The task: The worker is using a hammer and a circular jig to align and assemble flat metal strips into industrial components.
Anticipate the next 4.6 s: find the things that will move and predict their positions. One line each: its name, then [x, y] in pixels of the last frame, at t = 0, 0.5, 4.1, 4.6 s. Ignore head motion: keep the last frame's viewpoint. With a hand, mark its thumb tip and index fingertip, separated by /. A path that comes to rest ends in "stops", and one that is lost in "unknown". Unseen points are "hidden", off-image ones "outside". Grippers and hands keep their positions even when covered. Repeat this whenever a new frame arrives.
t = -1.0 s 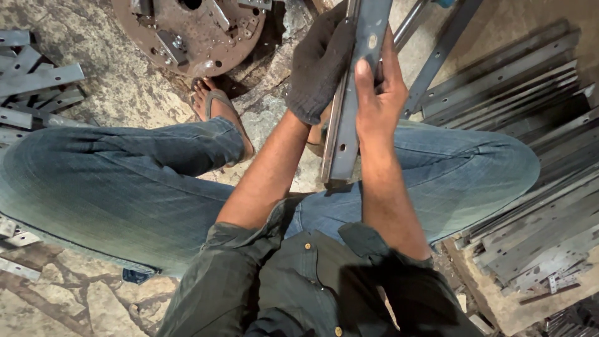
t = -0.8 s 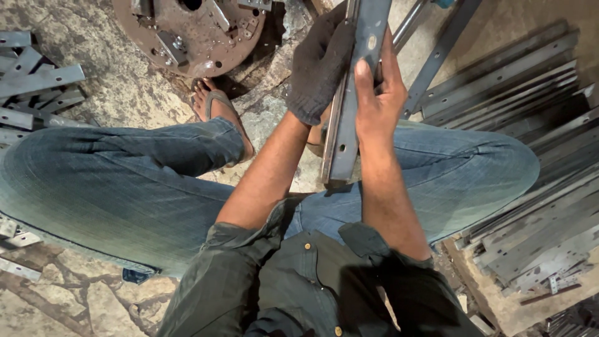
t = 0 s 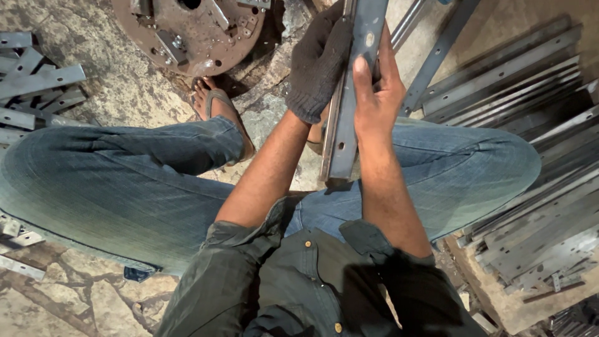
blue-headed hammer: [408, 22] [408, 22] [195, 63] [179, 84]
flat metal strip: [337, 89] [324, 84] hidden hidden
left hand: [345, 32]/[342, 6] [331, 29]/[330, 12] unknown
right hand: [357, 62]/[381, 27] [363, 63]/[381, 28] [215, 89]/[221, 96] [204, 106]/[221, 121]

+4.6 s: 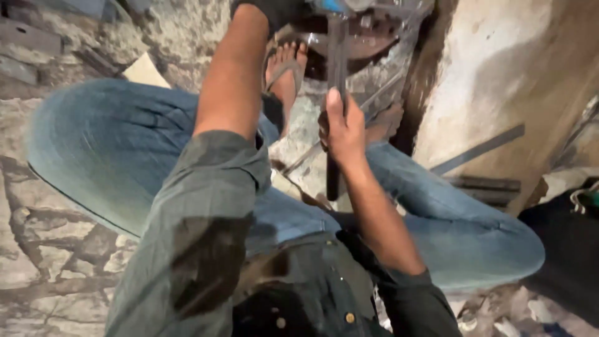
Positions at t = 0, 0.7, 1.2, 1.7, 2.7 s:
blue-headed hammer: [337, 66] [372, 72] [341, 66] [351, 55] [490, 96]
flat metal strip: hidden [306, 9] hidden hidden outside
right hand: [335, 101]/[328, 118] [371, 100]/[345, 116] [342, 96]/[331, 118] [357, 87]/[347, 103] [476, 117]/[483, 114]

